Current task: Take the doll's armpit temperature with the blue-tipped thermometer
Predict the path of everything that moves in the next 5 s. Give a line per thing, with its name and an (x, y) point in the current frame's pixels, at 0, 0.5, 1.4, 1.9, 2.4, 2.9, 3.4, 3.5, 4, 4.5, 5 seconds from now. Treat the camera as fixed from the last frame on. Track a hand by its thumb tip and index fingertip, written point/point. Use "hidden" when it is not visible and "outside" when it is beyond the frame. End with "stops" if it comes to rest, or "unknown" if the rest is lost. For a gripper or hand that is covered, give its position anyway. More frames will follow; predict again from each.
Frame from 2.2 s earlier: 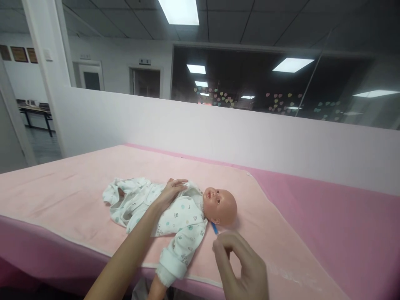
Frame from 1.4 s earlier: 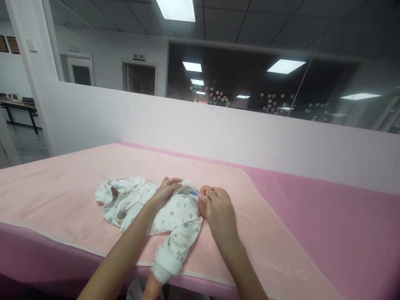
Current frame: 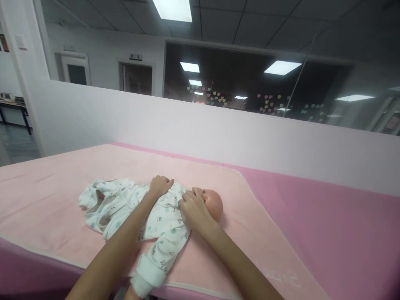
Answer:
right hand: (184, 204)/(183, 208) (213, 190)/(208, 189) (230, 187)/(223, 186) (225, 188)/(219, 184) (224, 190)/(218, 186) (219, 191)/(214, 190) (219, 191)/(213, 190) (221, 190)/(214, 189) stops

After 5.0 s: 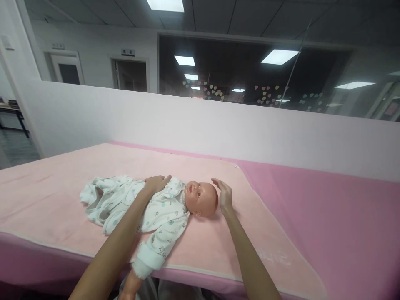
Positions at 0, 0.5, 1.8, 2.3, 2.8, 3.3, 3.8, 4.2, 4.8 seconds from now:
left hand: (171, 176)/(166, 183) (171, 176)/(166, 183) (171, 176)/(166, 183) (171, 176)/(166, 185) (171, 176)/(166, 184) (171, 176)/(167, 182) (173, 194)/(177, 187) (168, 173)/(171, 179) (169, 173)/(171, 181)
right hand: (217, 181)/(210, 180) (214, 181)/(209, 181) (213, 182)/(208, 182) (213, 183)/(208, 182) (214, 182)/(208, 182) (215, 182)/(209, 181) (212, 182)/(207, 184) (200, 184)/(194, 183) (187, 180)/(184, 185)

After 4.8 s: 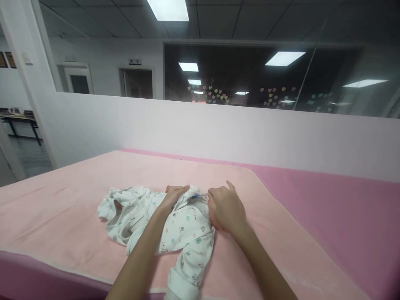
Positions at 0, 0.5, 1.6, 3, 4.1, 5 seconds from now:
blue-tipped thermometer: (201, 197) (210, 185) (231, 233) (221, 239) hidden hidden
doll's white patterned onesie: (169, 223) (169, 229) (169, 229) (169, 229) (157, 221) (153, 217)
left hand: (190, 185)/(191, 193) (197, 204)/(196, 208) (199, 213)/(201, 209) (196, 206)/(199, 202) (195, 203)/(197, 200) (195, 213)/(201, 208)
right hand: (212, 194)/(208, 199) (230, 187)/(227, 184) (255, 252)/(249, 240) (229, 239)/(219, 238) (198, 209)/(194, 205) (200, 213)/(197, 206)

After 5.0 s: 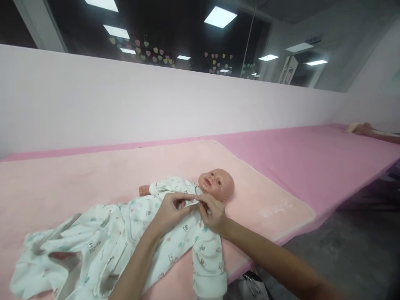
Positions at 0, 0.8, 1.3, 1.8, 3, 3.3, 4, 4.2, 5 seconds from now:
doll's white patterned onesie: (144, 236) (146, 231) (145, 232) (149, 229) (159, 242) stops
left hand: (195, 205)/(197, 196) (192, 201)/(195, 187) (190, 202)/(196, 193) (192, 199)/(196, 191) (181, 219)/(182, 207) (180, 218)/(182, 210) (186, 218)/(183, 209) (186, 218)/(183, 211) (179, 220)/(175, 215)
right hand: (200, 202)/(194, 197) (199, 202)/(192, 203) (198, 201)/(193, 204) (198, 199)/(194, 200) (195, 201)/(187, 197) (176, 215)/(168, 209) (183, 207)/(181, 209) (181, 207)/(180, 209) (179, 210)/(177, 212)

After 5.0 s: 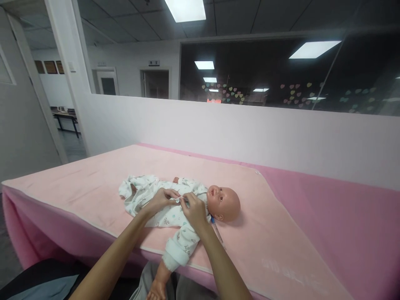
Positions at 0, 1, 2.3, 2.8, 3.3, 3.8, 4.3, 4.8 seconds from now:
doll's white patterned onesie: (166, 212) (165, 211) (168, 207) stops
left hand: (179, 203)/(180, 200) (179, 194)/(182, 191) unknown
right hand: (183, 197)/(181, 199) (180, 200)/(179, 194) (180, 198)/(180, 197) (182, 197)/(181, 198) (181, 199)/(179, 195) (172, 199)/(173, 199) (174, 197)/(175, 199) (172, 200)/(173, 198)

